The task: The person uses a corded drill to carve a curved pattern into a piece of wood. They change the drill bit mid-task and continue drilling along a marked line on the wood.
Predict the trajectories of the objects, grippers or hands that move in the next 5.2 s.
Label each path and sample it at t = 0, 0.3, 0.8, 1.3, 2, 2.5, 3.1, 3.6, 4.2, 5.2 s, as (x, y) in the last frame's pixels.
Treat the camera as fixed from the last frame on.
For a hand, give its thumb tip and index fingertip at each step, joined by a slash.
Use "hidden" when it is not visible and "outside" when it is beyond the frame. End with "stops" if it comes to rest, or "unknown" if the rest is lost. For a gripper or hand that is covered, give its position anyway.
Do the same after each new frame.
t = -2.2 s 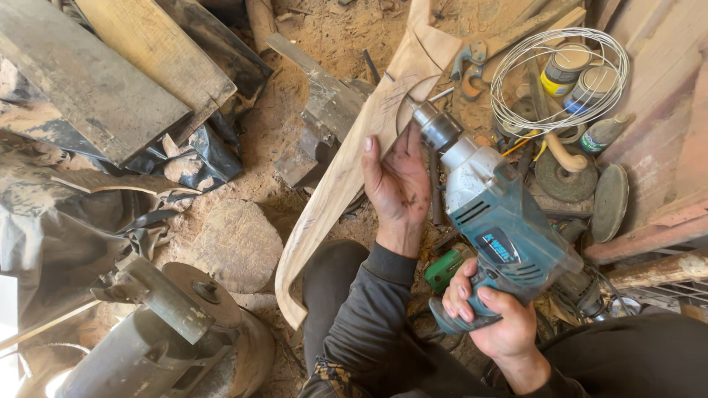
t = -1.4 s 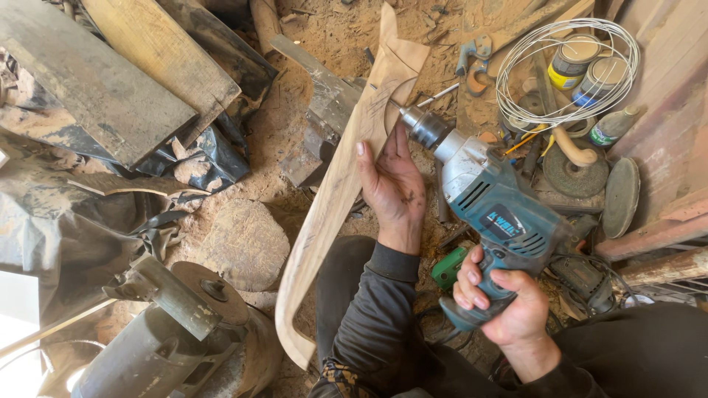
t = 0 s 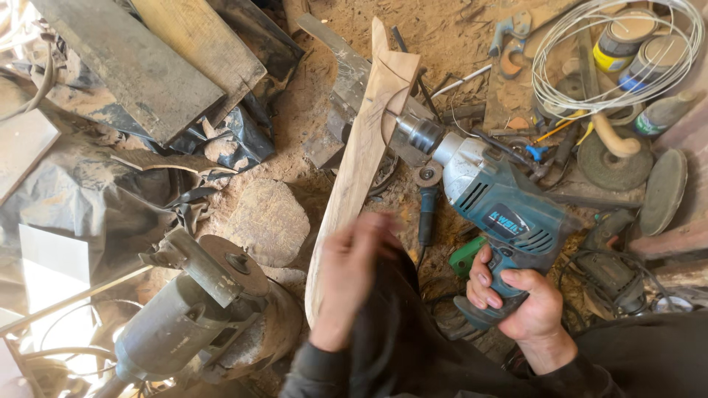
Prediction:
teal and silver corded drill: (503, 210) (493, 208) (531, 186) (488, 172) (483, 178) (499, 178) (511, 175) (502, 180) (496, 183) (534, 169)
long curved carved piece of light wood: (356, 175) (360, 183) (387, 144) (384, 131) (379, 142) (381, 138) (383, 131) (382, 137) (382, 141) (380, 143)
left hand: (377, 218)/(387, 217) (365, 135)/(362, 157) (386, 87)/(393, 118) (360, 82)/(379, 115) (352, 92)/(386, 118) (358, 93)/(388, 122) (367, 92)/(386, 99) (356, 92)/(388, 116) (356, 96)/(389, 118) (358, 93)/(388, 122)
right hand: (515, 274)/(487, 258) (507, 277)/(479, 256) (537, 259)/(505, 239) (483, 238)/(471, 219) (476, 241)/(465, 226) (496, 248)/(485, 220) (512, 247)/(493, 227) (497, 249)/(480, 232) (492, 251)/(478, 235) (545, 240)/(528, 210)

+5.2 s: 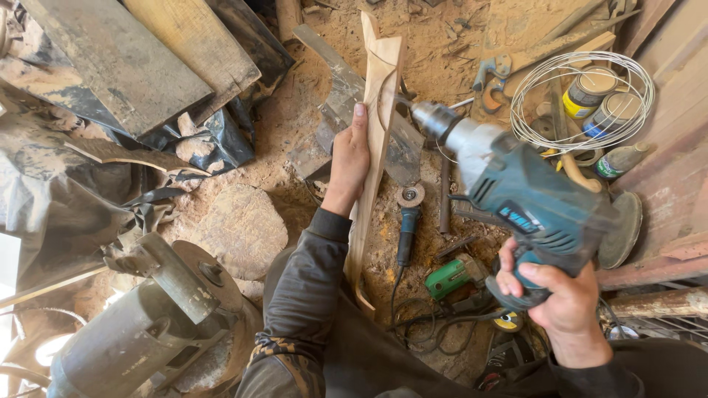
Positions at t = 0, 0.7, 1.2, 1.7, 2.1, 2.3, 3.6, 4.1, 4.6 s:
teal and silver corded drill: (525, 199) (532, 215) (518, 213) (523, 209) (525, 208) (527, 205) (497, 205) (492, 208) (490, 210)
long curved carved piece of light wood: (375, 160) (369, 151) (374, 150) (376, 151) (378, 150) (377, 150) (391, 151) (394, 168) (396, 184)
left hand: (359, 109)/(383, 141) (347, 101)/(375, 133) (354, 101)/(382, 130) (359, 102)/(385, 131) (361, 103)/(383, 135) (361, 103)/(382, 135) (374, 103)/(392, 140) (377, 110)/(397, 147) (380, 116)/(404, 149)
right hand: (534, 268)/(518, 238) (535, 291)/(523, 247) (517, 292)/(506, 251) (519, 288)/(510, 246) (521, 284)/(513, 245) (526, 281)/(512, 248) (486, 270)/(473, 251) (478, 270)/(466, 252) (480, 270)/(466, 255)

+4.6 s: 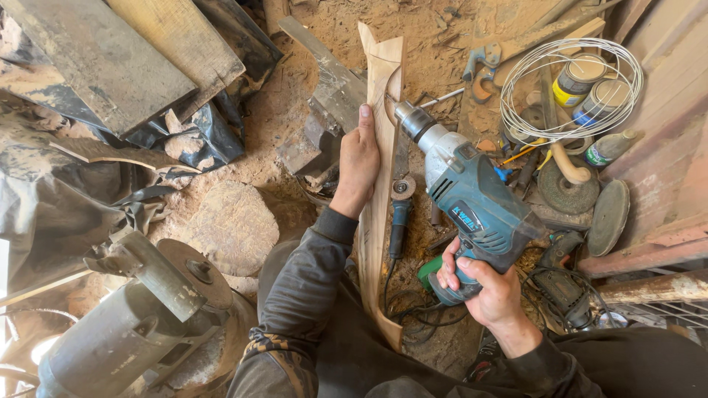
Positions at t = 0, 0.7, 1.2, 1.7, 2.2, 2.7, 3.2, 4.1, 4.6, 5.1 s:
teal and silver corded drill: (476, 201) (489, 192) (479, 198) (482, 198) (484, 199) (534, 180) (559, 169) (486, 197) (597, 186) (549, 187)
long curved carved piece of light wood: (383, 177) (384, 178) (384, 186) (380, 180) (378, 173) (389, 164) (395, 164) (379, 178) (349, 129) (313, 112)
left hand: (364, 109)/(390, 142) (374, 110)/(381, 146) (369, 113)/(382, 154) (368, 109)/(380, 141) (367, 107)/(382, 133) (381, 109)/(389, 135) (392, 114)/(397, 135) (367, 113)/(381, 152) (350, 101)/(338, 117) (319, 90)/(271, 74)
right hand: (466, 261)/(453, 247) (486, 256)/(470, 242) (474, 262)/(461, 248) (480, 263)/(465, 249) (485, 262)/(472, 248) (547, 249)/(521, 230) (586, 237)/(550, 220) (482, 262)/(467, 248) (584, 276)/(552, 248) (548, 273)/(523, 249)

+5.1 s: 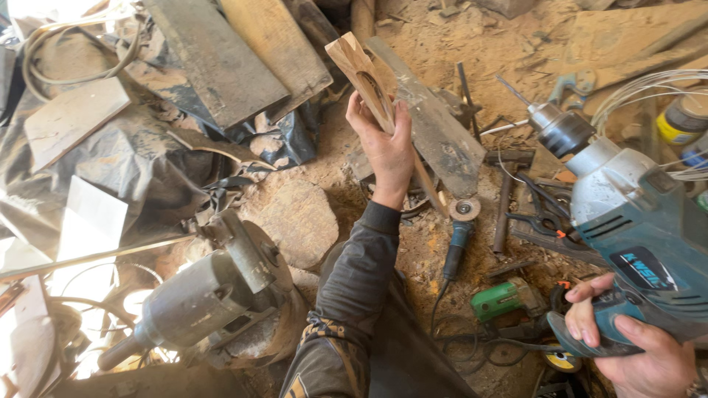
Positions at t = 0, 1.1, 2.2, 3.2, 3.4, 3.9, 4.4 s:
teal and silver corded drill: (642, 227) (529, 244) (489, 245) (474, 246) stops
long curved carved piece of light wood: (393, 124) (427, 149) (436, 145) (427, 155) stops
left hand: (402, 104)/(360, 86) (343, 174)/(356, 169) (399, 191)/(405, 189) (397, 190)/(408, 189) (399, 192)/(410, 191) (400, 190)/(411, 189) (402, 192)/(415, 188)
right hand: (630, 322)/(600, 290) (532, 307)/(512, 283) (497, 292)/(478, 281) (469, 285)/(463, 275) (465, 287)/(460, 279) stops

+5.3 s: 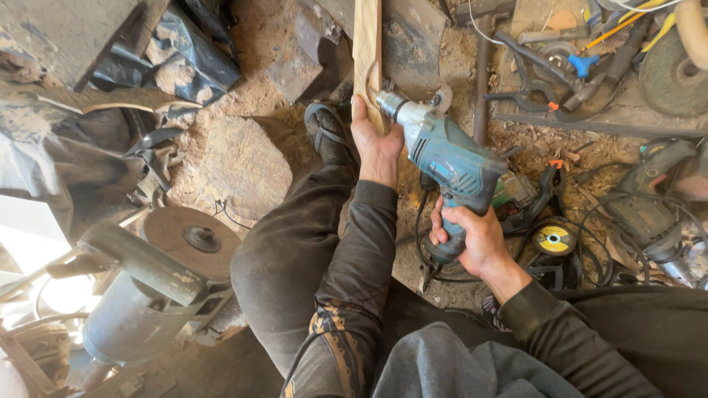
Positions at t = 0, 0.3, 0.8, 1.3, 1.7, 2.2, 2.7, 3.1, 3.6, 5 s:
teal and silver corded drill: (450, 160) (451, 160) (455, 144) (452, 154) (457, 158) (455, 163) (456, 160) (461, 145) (457, 162) (465, 151)
long curved carved piece of light wood: (367, 31) (367, 31) (390, 26) (384, 27) (377, 29) (374, 25) (371, 28) (384, 19) (385, 26) (389, 25)
right hand: (447, 214)/(439, 205) (447, 216)/(440, 208) (460, 194)/(448, 190) (450, 209)/(443, 201) (452, 215)/(444, 206) (449, 218)/(444, 208) (453, 215)/(445, 208) (467, 195)/(455, 190) (455, 216)/(444, 208) (467, 202)/(456, 195)

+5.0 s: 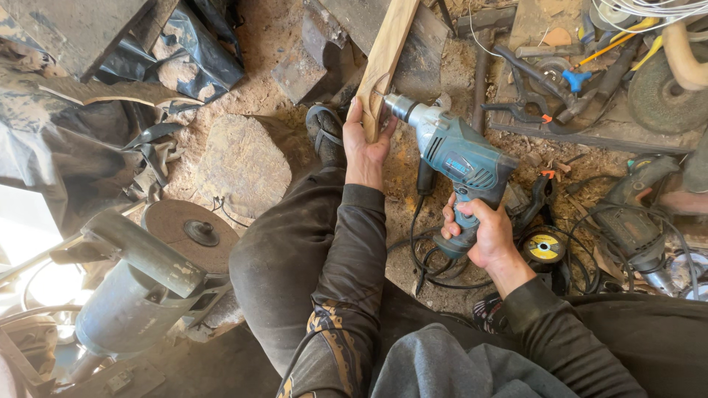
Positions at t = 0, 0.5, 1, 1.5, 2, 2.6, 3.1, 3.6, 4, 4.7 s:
teal and silver corded drill: (462, 157) (467, 150) (469, 139) (466, 151) (454, 167) (474, 160) (596, 123) (523, 141) (521, 167) (453, 176)
long curved carved piece of light wood: (393, 33) (395, 26) (406, 29) (406, 29) (403, 22) (397, 11) outside (392, 14) (394, 11) (396, 27)
left hand: (355, 99)/(365, 94) (354, 101)/(364, 92) (346, 98)/(358, 94) (349, 96)/(361, 92) (354, 97)/(366, 91) (357, 96)/(368, 89) (379, 96)/(372, 83) (379, 107)/(364, 85) (355, 106)/(366, 94) (347, 94)/(362, 89)
right hand: (462, 207)/(452, 200) (470, 201)/(459, 194) (481, 187)/(474, 177) (471, 204)/(464, 193) (452, 223)/(443, 215) (473, 219)/(459, 201) (564, 205)/(554, 177) (512, 220)/(507, 189) (504, 232)/(509, 193) (460, 236)/(452, 205)

